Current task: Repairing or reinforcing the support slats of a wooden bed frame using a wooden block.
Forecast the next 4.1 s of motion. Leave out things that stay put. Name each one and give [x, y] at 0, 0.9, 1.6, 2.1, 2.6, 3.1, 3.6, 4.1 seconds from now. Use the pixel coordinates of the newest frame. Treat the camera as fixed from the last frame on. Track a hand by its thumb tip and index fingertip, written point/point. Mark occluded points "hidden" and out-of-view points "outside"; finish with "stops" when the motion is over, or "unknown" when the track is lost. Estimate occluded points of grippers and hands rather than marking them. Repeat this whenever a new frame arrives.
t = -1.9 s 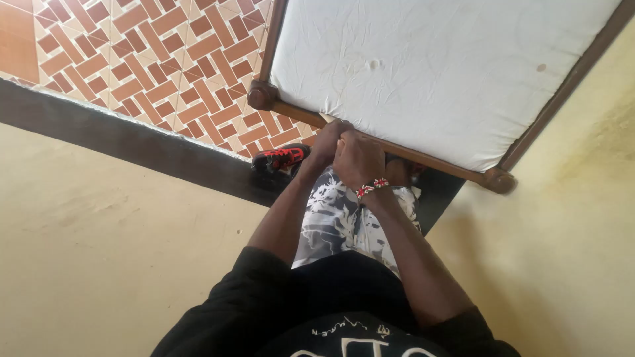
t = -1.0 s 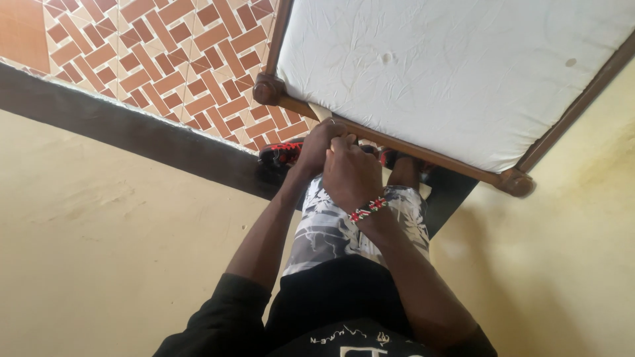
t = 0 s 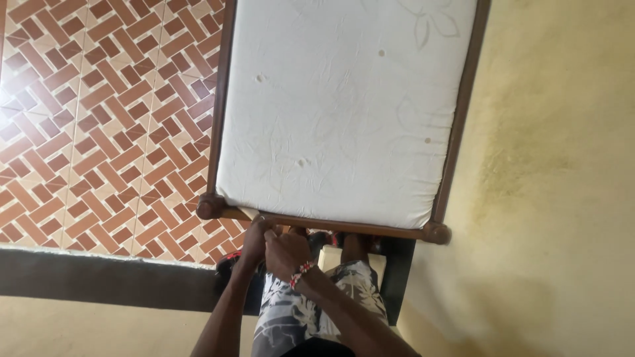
long flat wooden spatula: [268, 227] [260, 224] [283, 241] [289, 241] [290, 238] [299, 234] [304, 233] [313, 237]
left hand: [280, 228]/[273, 231] [273, 228]/[266, 224] [303, 232]/[293, 239] [304, 232]/[294, 238] [307, 230]/[304, 236] [315, 230]/[312, 237] [322, 235]/[313, 231] [323, 231]/[318, 230]
right hand: [268, 246]/[272, 241] [255, 228]/[262, 239] [272, 250]/[284, 266] [280, 263]/[291, 269] [285, 248]/[286, 258] [292, 244]/[299, 259] [293, 243]/[301, 256] [306, 242]/[312, 256]

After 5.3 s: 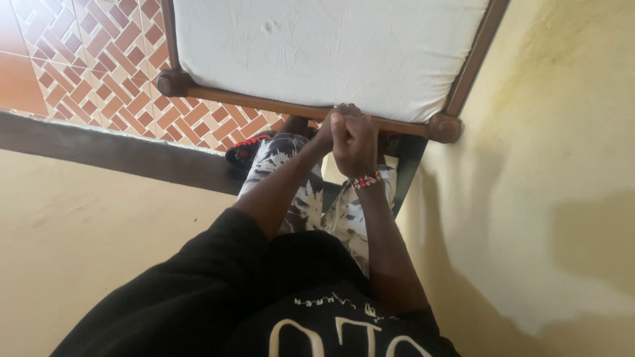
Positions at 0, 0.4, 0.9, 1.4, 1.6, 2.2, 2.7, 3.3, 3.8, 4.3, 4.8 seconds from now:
long flat wooden spatula: [347, 119] [371, 128] [398, 142] [393, 141] [388, 133] [344, 105] [357, 98] [240, 17] [258, 45] [261, 49] [287, 56]
left hand: [367, 124]/[358, 128] [390, 133]/[381, 134] [418, 144]/[408, 145] [410, 143]/[409, 136] [401, 143]/[403, 131] [349, 110]/[346, 96] [252, 74]/[236, 68] [215, 1]/[204, 2] [211, 0]/outside [216, 11]/outside [227, 6]/outside
right hand: [337, 121]/[343, 144] [365, 124]/[370, 145] [391, 138]/[394, 156] [382, 149]/[383, 157] [374, 134]/[381, 150] [330, 94]/[344, 91] [380, 116]/[377, 106] [268, 30]/[273, 23] [250, 41]/[247, 30] [235, 30]/[232, 21] [267, 44]/[274, 39]

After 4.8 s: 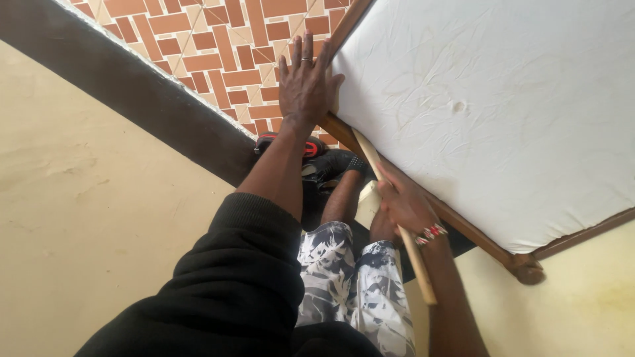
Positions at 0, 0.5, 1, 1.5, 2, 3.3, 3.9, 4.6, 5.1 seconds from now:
long flat wooden spatula: [392, 203] [415, 220] [402, 220] [371, 199] [374, 193] [398, 208] [409, 218] [395, 224] [413, 230]
left hand: [343, 78]/[329, 38] [341, 80]/[324, 42] [341, 78]/[325, 44] [339, 79]/[323, 44] [342, 78]/[329, 41] [345, 74]/[329, 47] [372, 154]/[347, 95] [366, 157]/[372, 95] [363, 149]/[369, 88]
right hand: [379, 182]/[381, 163] [400, 192]/[393, 172] [385, 190]/[386, 169] [355, 169]/[361, 148] [360, 163]/[365, 146] [392, 176]/[390, 165] [399, 185]/[404, 174] [395, 190]/[391, 188] [409, 195]/[405, 193]

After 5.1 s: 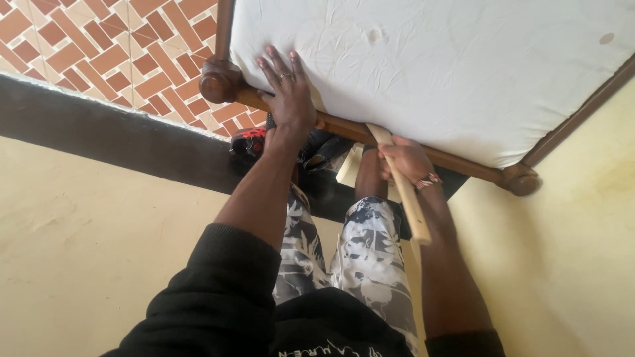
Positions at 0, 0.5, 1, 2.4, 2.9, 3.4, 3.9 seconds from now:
long flat wooden spatula: [399, 178] [371, 171] [401, 195] [431, 229] [458, 238] [446, 226] [461, 230]
left hand: [316, 116]/[290, 51] [319, 123]/[290, 52] [318, 122]/[288, 53] [349, 127]/[375, 102] [370, 156]/[378, 130] [380, 181]/[380, 131] [380, 176]/[383, 134]
right hand: [380, 144]/[379, 144] [358, 134]/[360, 136] [387, 160]/[382, 161] [410, 239]/[413, 254] [449, 237]/[443, 249] [430, 227]/[434, 243] [445, 226]/[451, 240]

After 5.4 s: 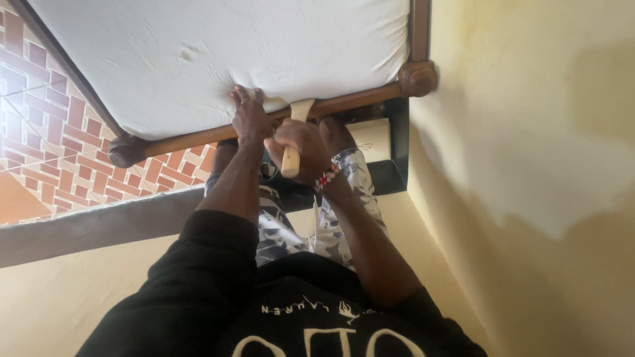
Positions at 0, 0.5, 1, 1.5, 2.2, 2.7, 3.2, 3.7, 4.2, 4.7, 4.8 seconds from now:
long flat wooden spatula: [296, 134] [287, 142] [236, 123] [187, 117] [220, 134] [233, 135] [241, 146] [232, 136] [217, 137] [206, 134] [216, 130]
left hand: [276, 120]/[256, 88] [271, 124]/[247, 103] [239, 130]/[223, 115] [246, 117]/[235, 95] [245, 138]/[244, 121] [249, 139]/[247, 127] [260, 145]/[250, 125] [252, 140]/[247, 124] [233, 138]/[232, 128] [230, 138]/[222, 124] [231, 139]/[227, 121]
right hand: [267, 144]/[290, 151] [263, 153]/[289, 161] [215, 133]/[236, 142] [180, 132]/[196, 134] [207, 148]/[209, 141] [239, 157]/[244, 136] [236, 156]/[248, 149] [217, 143]/[230, 143] [208, 145]/[218, 148] [199, 145]/[206, 138] [205, 138]/[213, 133]

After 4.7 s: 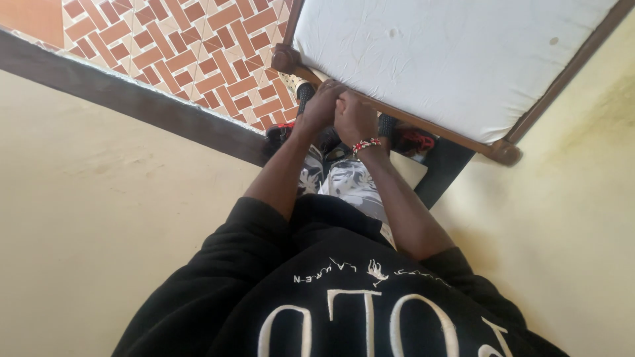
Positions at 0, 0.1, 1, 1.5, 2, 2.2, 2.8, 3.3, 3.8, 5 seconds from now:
long flat wooden spatula: [337, 92] [345, 94] [342, 93] [361, 100] [374, 98] [373, 89] [383, 94] [384, 101] [391, 101] [400, 102]
left hand: [347, 107]/[349, 92] [343, 108]/[350, 92] [355, 111]/[348, 88] [344, 120]/[338, 96] [354, 127]/[345, 102] [362, 122]/[354, 98] [355, 115]/[349, 109] [357, 123]/[351, 113] [359, 114]/[352, 95] [359, 115]/[351, 101]
right hand: [338, 100]/[342, 97] [344, 97]/[347, 96] [339, 96]/[341, 93] [366, 112]/[365, 104] [379, 108]/[371, 104] [376, 98]/[373, 83] [389, 97]/[384, 92] [389, 107]/[386, 103] [396, 108]/[391, 101] [405, 106]/[401, 100]

